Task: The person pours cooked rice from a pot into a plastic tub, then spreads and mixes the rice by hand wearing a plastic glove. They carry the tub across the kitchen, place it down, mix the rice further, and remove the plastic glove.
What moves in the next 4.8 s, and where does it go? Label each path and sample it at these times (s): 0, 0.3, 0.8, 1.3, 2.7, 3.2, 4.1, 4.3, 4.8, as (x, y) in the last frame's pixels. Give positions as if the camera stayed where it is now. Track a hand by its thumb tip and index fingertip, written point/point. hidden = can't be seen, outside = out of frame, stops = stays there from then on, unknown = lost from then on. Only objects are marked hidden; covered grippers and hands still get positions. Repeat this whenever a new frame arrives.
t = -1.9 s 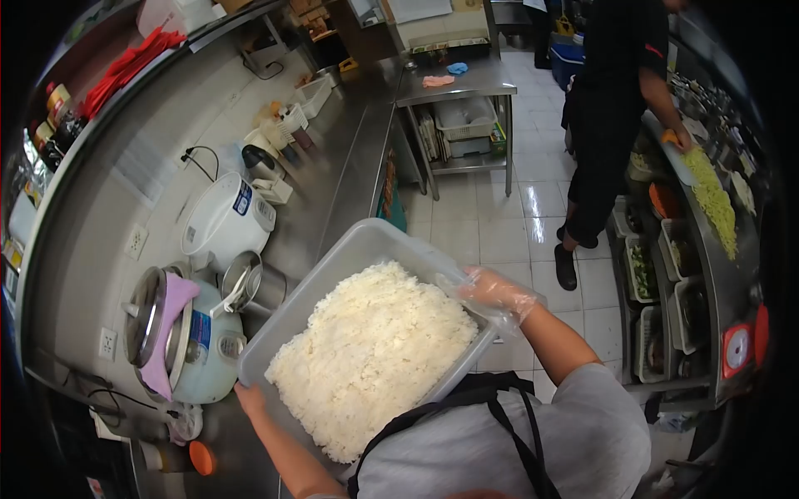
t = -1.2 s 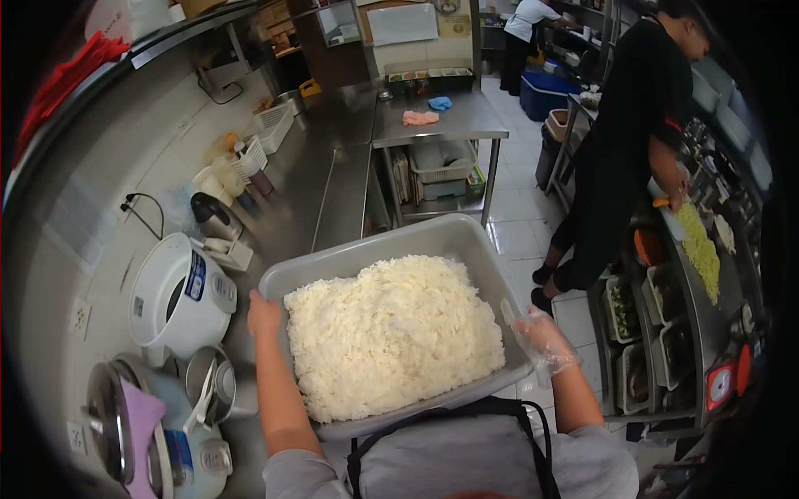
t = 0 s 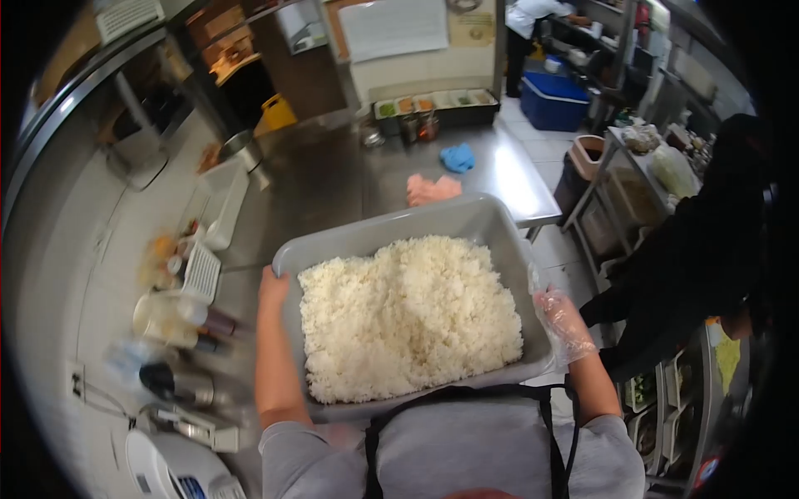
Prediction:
gray plastic tub of rice: (409, 312) (433, 288) (427, 291) (428, 292) (443, 259) (437, 254) (444, 269) (440, 268) (427, 271)
left hand: (282, 272)/(272, 264) (316, 231)/(309, 220) (318, 227)/(309, 217) (317, 233)/(311, 223) (299, 238)/(302, 235) (306, 240)/(309, 240) (303, 252)/(306, 253) (306, 249)/(310, 250) (307, 245)/(309, 249)
right hand: (537, 297)/(533, 300) (551, 307)/(552, 307) (544, 312)/(549, 311) (539, 281)/(550, 273) (560, 260)/(567, 257) (550, 248)/(559, 246) (556, 259)/(563, 259) stops

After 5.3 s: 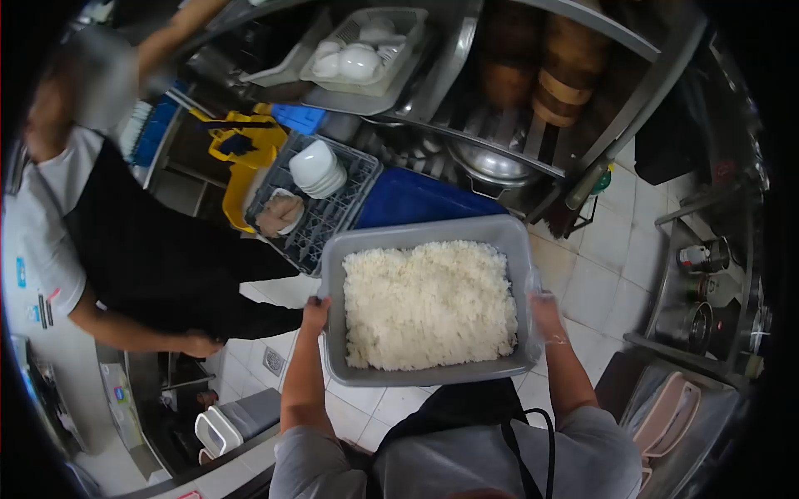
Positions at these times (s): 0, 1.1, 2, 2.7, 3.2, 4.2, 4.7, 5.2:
gray plastic tub of rice: (429, 302) (418, 263) (408, 274) (406, 273) (409, 270) (421, 274) (404, 324) (406, 326)
left hand: (328, 298)/(321, 298) (333, 285)/(313, 275) (329, 280)/(310, 269) (329, 279)/(309, 270) (329, 279)/(310, 270) (330, 303)/(312, 296) (310, 333)/(294, 325) (305, 354)/(296, 349)
right hand: (528, 294)/(532, 294) (468, 243)/(470, 245) (411, 253)/(389, 239) (347, 267)/(344, 262) (467, 288)/(456, 273) (434, 318)/(443, 301) (422, 334)/(427, 323) (405, 366)/(421, 355)

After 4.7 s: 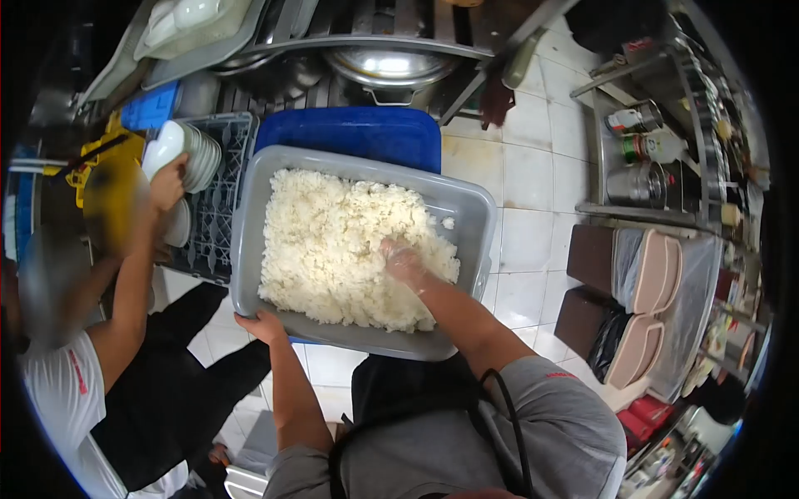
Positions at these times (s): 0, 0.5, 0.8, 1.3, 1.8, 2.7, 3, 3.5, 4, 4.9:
left hand: (255, 311)/(234, 311) (261, 341)/(247, 340) (302, 396)/(290, 388) (505, 368)/(493, 351) (542, 360)/(536, 354) (589, 384)/(585, 379) (577, 396)/(573, 388) (624, 433)/(625, 423) (652, 423)/(652, 416) (675, 434)/(674, 432)
right hand: (385, 256)/(385, 242) (395, 293)/(405, 273) (487, 343)/(490, 309) (559, 454)/(556, 455) (567, 462)/(566, 461) (602, 432)/(600, 431) (594, 444)/(590, 444) (618, 464)/(615, 461) (653, 455)/(649, 452) (680, 438)/(679, 435)

